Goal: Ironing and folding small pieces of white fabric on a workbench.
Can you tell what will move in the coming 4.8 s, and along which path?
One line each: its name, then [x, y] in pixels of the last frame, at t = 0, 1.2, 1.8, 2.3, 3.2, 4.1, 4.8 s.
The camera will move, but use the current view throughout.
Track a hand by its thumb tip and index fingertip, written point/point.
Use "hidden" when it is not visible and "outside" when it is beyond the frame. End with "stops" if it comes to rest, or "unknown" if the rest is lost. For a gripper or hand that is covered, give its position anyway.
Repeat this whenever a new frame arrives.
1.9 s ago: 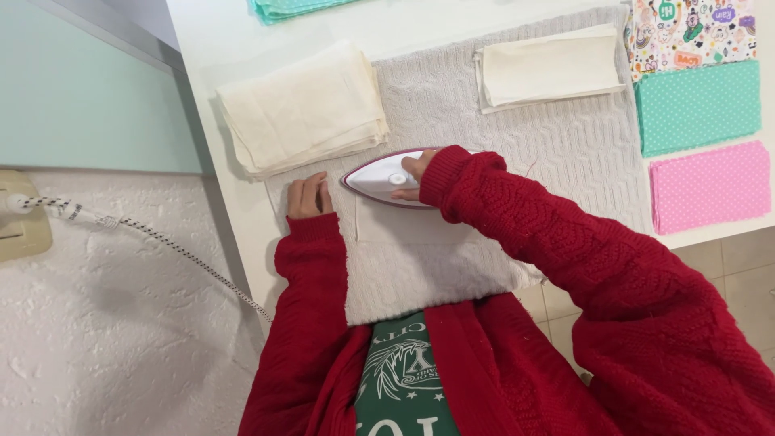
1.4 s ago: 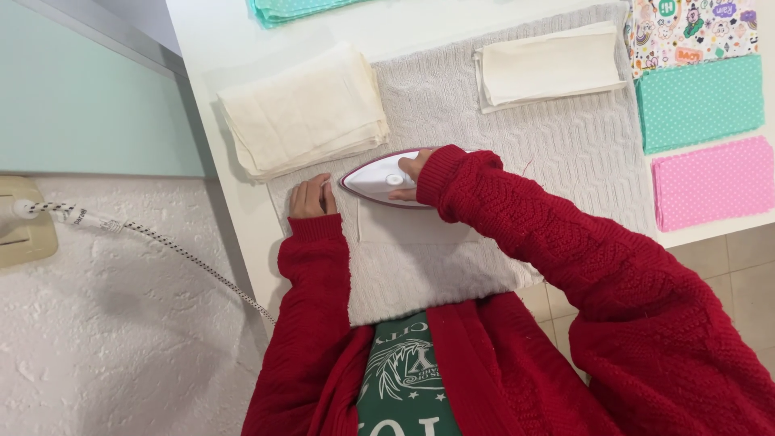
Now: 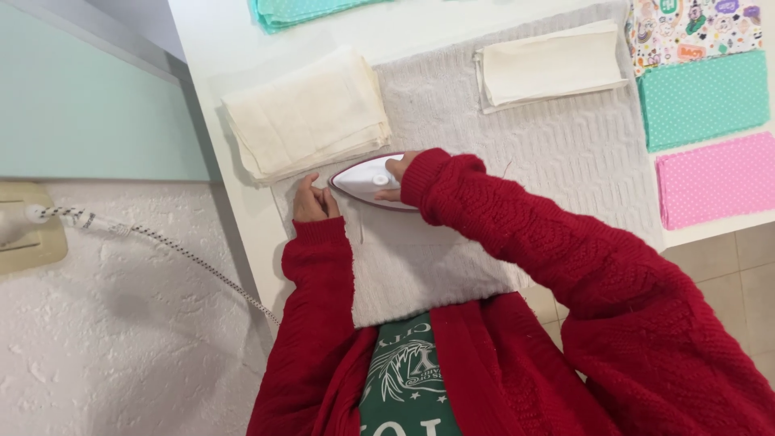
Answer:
white and magenta iron: [394, 182] [512, 198] [518, 199] [555, 178] [450, 183] [417, 189] [550, 194]
left hand: [325, 189]/[316, 175] [373, 212]/[371, 186] [375, 208]/[371, 184] [373, 189]/[358, 183] [358, 186]/[351, 183] [333, 200]/[335, 183] [364, 194]/[363, 180]
right hand: [377, 195]/[400, 177] [496, 199]/[520, 187] [503, 197]/[526, 185] [536, 179]/[561, 171] [438, 196]/[459, 181] [403, 194]/[427, 182] [535, 190]/[560, 183]

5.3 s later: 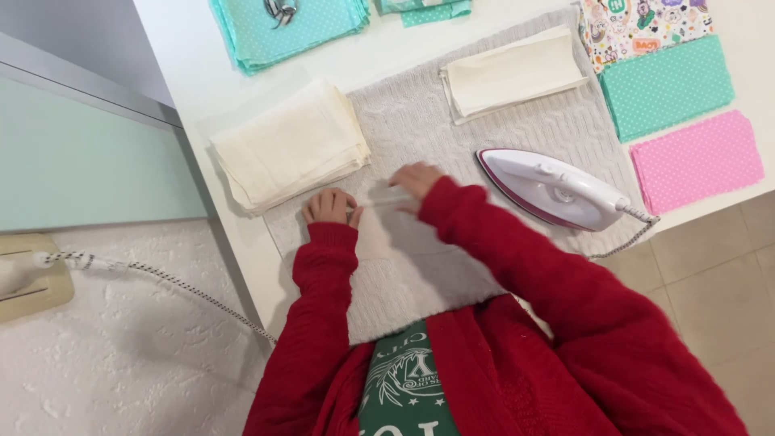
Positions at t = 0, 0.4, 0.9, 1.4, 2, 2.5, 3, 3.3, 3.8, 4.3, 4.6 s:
white and magenta iron: [552, 190] [552, 190] [552, 190] [552, 190] [552, 190] [552, 190] [552, 190] [552, 190] [552, 190] [534, 183] [523, 221]
hemmed white fabric piece: [406, 228] [406, 227] [406, 225] [398, 219] [395, 219] [390, 221] stops
left hand: [361, 208]/[353, 205] [354, 213]/[346, 205] [343, 214]/[336, 207] [331, 209]/[327, 209] [379, 267]/[383, 244] [442, 244]/[439, 228] [446, 231]/[442, 228] [439, 227]/[441, 225] stops
right hand: [393, 205]/[391, 181] [422, 216]/[421, 195] [450, 189]/[455, 184] [442, 175]/[445, 172] [456, 219]/[454, 223] [456, 222]/[456, 228] [453, 225]/[458, 221] [452, 224]/[458, 220] [452, 221]/[460, 212] [523, 180]/[546, 170] [512, 234]/[533, 214]

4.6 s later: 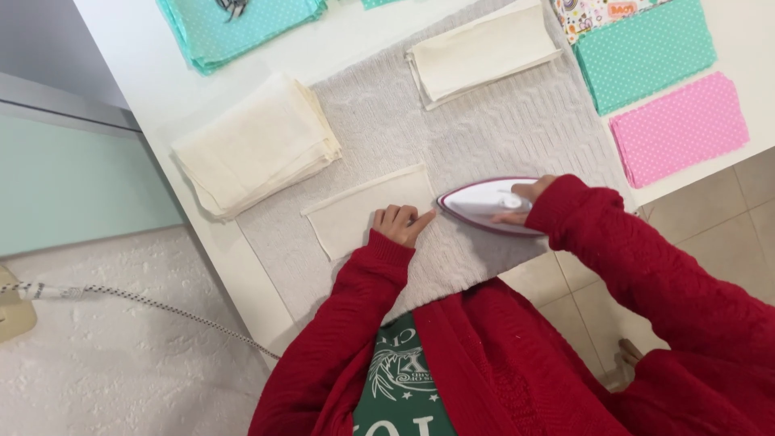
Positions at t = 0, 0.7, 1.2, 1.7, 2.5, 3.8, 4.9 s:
white and magenta iron: [506, 206] [489, 210] [473, 213] [456, 215] [410, 227] [368, 244] [378, 246]
left hand: [424, 215]/[430, 215] [398, 228]/[396, 224] [348, 246]/[346, 241] [326, 254]/[318, 250] [324, 255]/[310, 248] [283, 262]/[285, 258] [296, 261]/[297, 257]
right hand: [497, 220]/[518, 197] [479, 233]/[500, 213] [463, 237]/[483, 217] [446, 242]/[467, 220] [403, 253]/[424, 232] [360, 268]/[384, 243] [368, 271]/[389, 247]

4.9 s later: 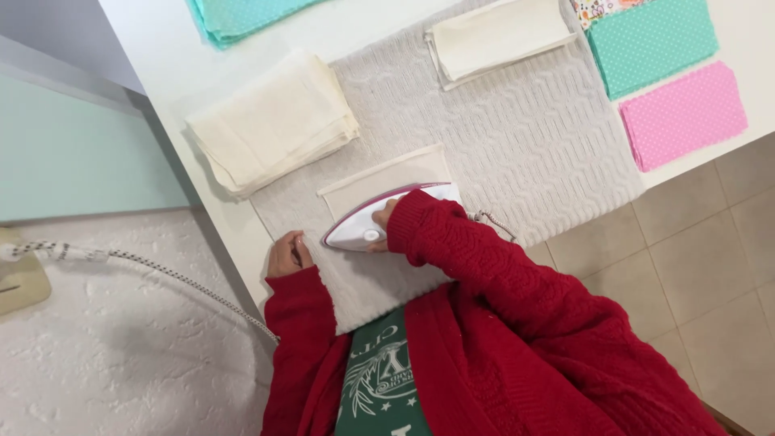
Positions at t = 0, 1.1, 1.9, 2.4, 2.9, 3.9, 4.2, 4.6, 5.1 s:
white and magenta iron: [385, 220] [384, 219] [432, 212] [476, 205] [502, 197] [448, 202] [426, 208] [381, 221] [370, 223]
left hand: [298, 236]/[300, 232] [293, 234]/[297, 231] [381, 252]/[364, 223] [385, 253]/[365, 225] [385, 253]/[366, 226] [380, 253]/[359, 225] [370, 251]/[345, 224] [315, 271]/[288, 246] [315, 285]/[271, 255]
right hand: [373, 246]/[393, 225] [369, 246]/[387, 223] [422, 220]/[442, 209] [469, 204]/[490, 197] [494, 193]/[517, 188] [443, 218]/[462, 200] [421, 229]/[438, 207] [373, 240]/[392, 222] [360, 246]/[381, 224]

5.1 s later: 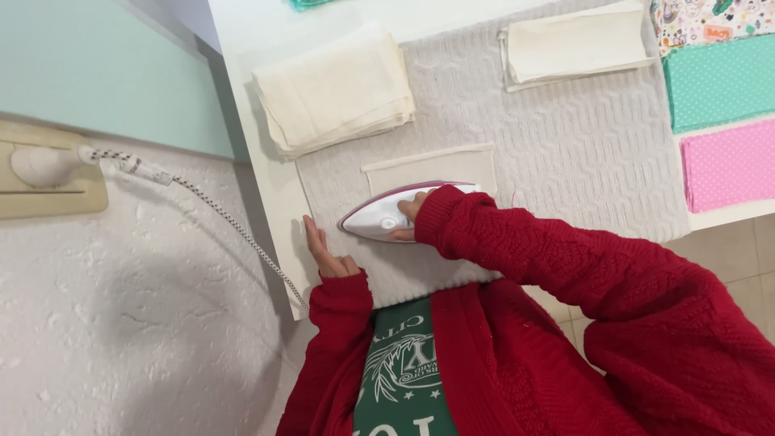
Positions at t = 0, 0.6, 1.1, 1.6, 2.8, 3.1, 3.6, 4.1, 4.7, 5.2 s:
white and magenta iron: [404, 212] [402, 213] [403, 213] [396, 216] [473, 224] [509, 225] [515, 223] [535, 212] [586, 179] [586, 179]
hemmed white fabric piece: [430, 174] [430, 174] [430, 174] [430, 174] [430, 174] [430, 174] [430, 174] [432, 178] [432, 181] [448, 173]
left hand: [341, 262]/[307, 223] [342, 264]/[313, 221] [339, 264]/[314, 220] [340, 263]/[317, 220] [387, 242]/[369, 212] [415, 246]/[406, 214] [415, 242]/[405, 210] [382, 170]/[373, 151] [386, 167]/[376, 166] [396, 175]/[388, 167]
right hand: [391, 232]/[414, 215] [384, 229]/[409, 214] [383, 231]/[409, 218] [380, 231]/[405, 217] [466, 230]/[490, 222] [500, 223]/[526, 219] [511, 218]/[536, 218] [534, 204]/[557, 210] [461, 161]/[466, 134] [485, 156]/[484, 141]

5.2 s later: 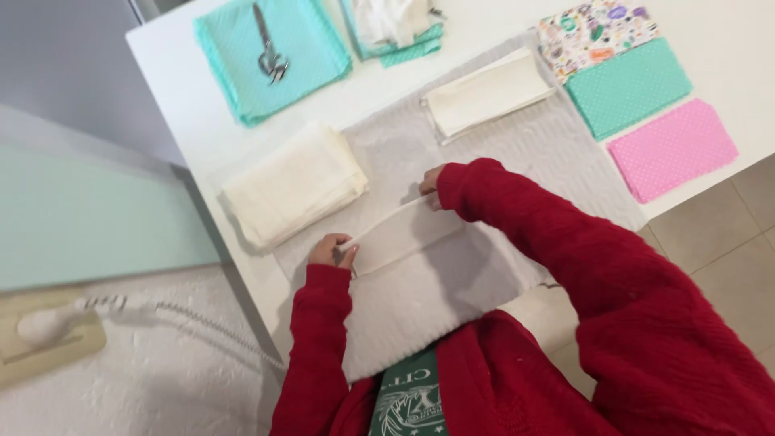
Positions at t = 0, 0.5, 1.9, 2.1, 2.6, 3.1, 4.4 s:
hemmed white fabric piece: [404, 234] [470, 98] [504, 71] stops
plain white fabric piece: [293, 185] hidden [300, 162] [363, 165] [312, 145] [291, 167] [315, 153]
left hand: [359, 247]/[350, 241] [417, 103]/[410, 92] [296, 165]/[285, 155] [356, 171]/[348, 158] [267, 173]/[266, 161] [310, 164]/[307, 136] [334, 155]/[326, 150]
right hand: [435, 210]/[431, 197] [494, 82]/[504, 69] unknown

